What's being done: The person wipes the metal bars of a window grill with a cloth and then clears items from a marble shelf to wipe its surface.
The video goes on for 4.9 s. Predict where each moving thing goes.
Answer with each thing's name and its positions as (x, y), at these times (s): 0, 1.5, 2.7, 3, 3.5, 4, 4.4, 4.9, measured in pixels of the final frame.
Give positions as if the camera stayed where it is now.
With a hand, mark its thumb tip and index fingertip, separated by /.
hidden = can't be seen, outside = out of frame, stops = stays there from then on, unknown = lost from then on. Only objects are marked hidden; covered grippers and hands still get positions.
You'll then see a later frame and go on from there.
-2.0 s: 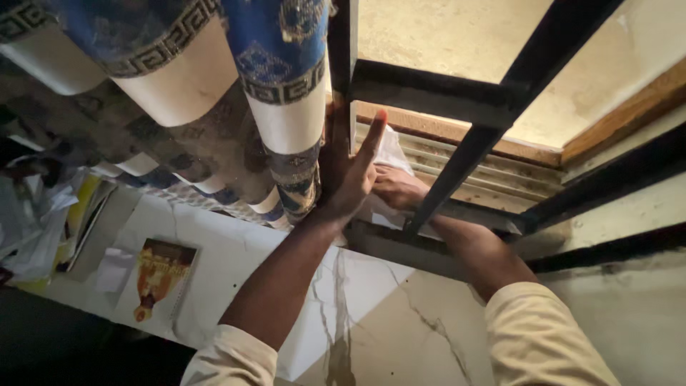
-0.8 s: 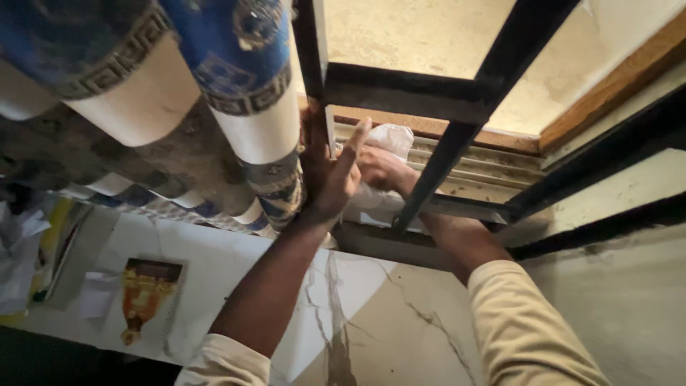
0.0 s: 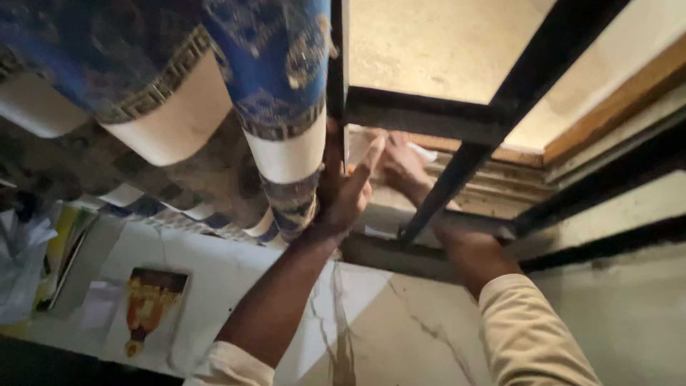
white cloth: (399, 155) (411, 168) (461, 181) (492, 191) (443, 185) (430, 231) (436, 217) (433, 250)
blue, white and grey patterned curtain: (177, 123) (179, 124) (194, 119) (191, 117) (189, 113) (202, 107) (219, 109) (285, 100)
left hand: (360, 173)/(381, 141) (370, 161)/(357, 136) (361, 163)/(375, 143) (372, 154)/(360, 124) (365, 159)/(341, 131) (372, 152)/(331, 112) (357, 153)/(369, 125) (483, 198)/(499, 164)
right hand: (377, 158)/(365, 133) (375, 183)/(367, 171) (403, 175)/(403, 164) (442, 181)/(443, 169) (392, 210)/(379, 200) (437, 215)/(437, 217) (434, 203)/(448, 203) (447, 222)/(442, 205)

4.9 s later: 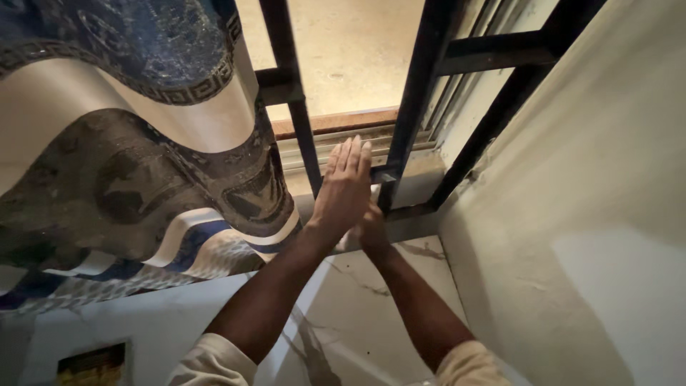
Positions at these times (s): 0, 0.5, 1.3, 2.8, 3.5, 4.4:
white cloth: (348, 238) (410, 189) (364, 131) (358, 137) (430, 145) (422, 155)
left hand: (366, 177)/(367, 144) (387, 188)/(367, 175) stops
right hand: (351, 208)/(342, 196) (431, 171)/(426, 168) (348, 149)/(335, 145) (342, 152)/(337, 150) (396, 114)/(410, 109) (391, 121)/(410, 120)

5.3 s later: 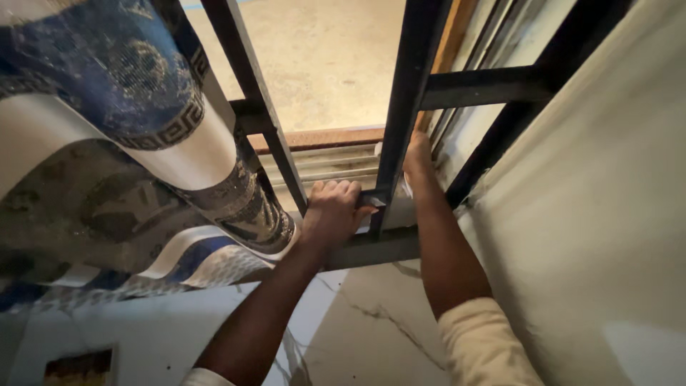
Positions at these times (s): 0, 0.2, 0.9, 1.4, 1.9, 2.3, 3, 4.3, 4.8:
white cloth: (405, 182) (414, 199) (406, 231) (421, 174) (428, 177) (428, 177) (424, 177) (395, 208) (351, 163)
right hand: (391, 139)/(395, 141) (400, 175)/(406, 172) (407, 206)/(407, 211) (376, 143)/(374, 147) (381, 152)/(393, 150) (386, 147)/(406, 142) (390, 136)/(397, 138) (364, 178)/(358, 170) (342, 189)/(335, 185)

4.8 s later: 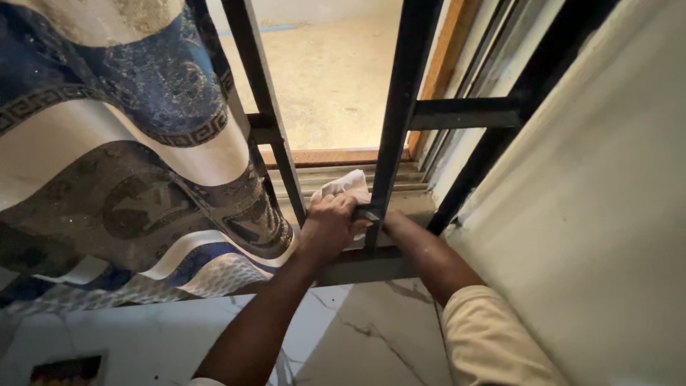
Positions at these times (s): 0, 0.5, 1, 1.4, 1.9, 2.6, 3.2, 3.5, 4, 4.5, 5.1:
white cloth: (348, 186) (358, 185) (409, 201) (410, 206) (385, 238) (373, 244) (333, 192) (337, 216) (346, 265) (401, 206) (396, 235)
left hand: (369, 224)/(355, 204) (364, 223)/(351, 195) (364, 222)/(347, 206) (364, 219)/(348, 203) (360, 217)/(349, 207) (337, 227)/(341, 215) (347, 226)/(345, 218) (345, 227)/(344, 219) (346, 228)/(342, 222) (347, 228)/(343, 219) (357, 229)/(342, 216)
right hand: (338, 209)/(332, 205) (377, 227)/(372, 225) (400, 207)/(404, 207) (388, 221)/(385, 211) (397, 242)/(400, 231) (330, 224)/(336, 206) (328, 218)/(336, 208) (315, 230)/(315, 217) (367, 276)/(370, 265) (382, 214)/(387, 205) (382, 199)/(378, 188)

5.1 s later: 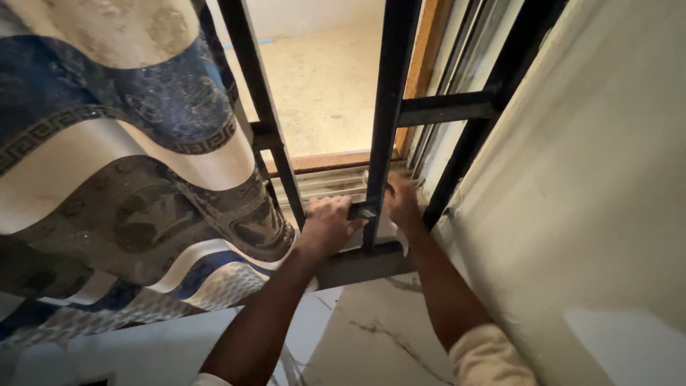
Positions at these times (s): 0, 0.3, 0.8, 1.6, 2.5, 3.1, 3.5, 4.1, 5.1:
white cloth: (401, 227) (344, 184) (410, 175) (398, 181) (410, 184) (416, 195) (412, 196) (413, 193) (384, 252)
right hand: (385, 194)/(381, 183) (343, 205)/(337, 195) (372, 179)/(370, 180) (355, 171)/(357, 166) (367, 171)/(375, 169) (382, 168)/(389, 166) (388, 161)/(389, 162) (389, 164)/(390, 164) (386, 237)/(387, 229)

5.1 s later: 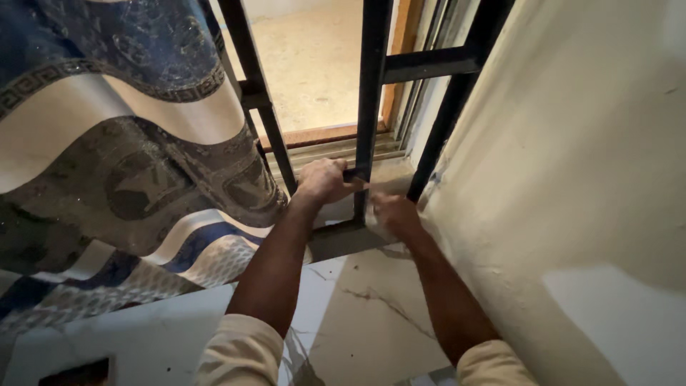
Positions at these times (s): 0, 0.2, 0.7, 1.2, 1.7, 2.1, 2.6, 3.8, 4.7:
white cloth: (377, 214) (384, 210) (390, 164) (382, 187) (382, 164) (380, 165) (356, 162) (380, 191) (397, 161)
right hand: (378, 199)/(379, 193) (391, 175)/(387, 173) (373, 150)/(373, 146) (380, 139)/(380, 136) (364, 154)/(365, 149) (366, 143)/(368, 139) (365, 143)/(368, 140) (394, 157)/(390, 145) (372, 148)/(375, 148)

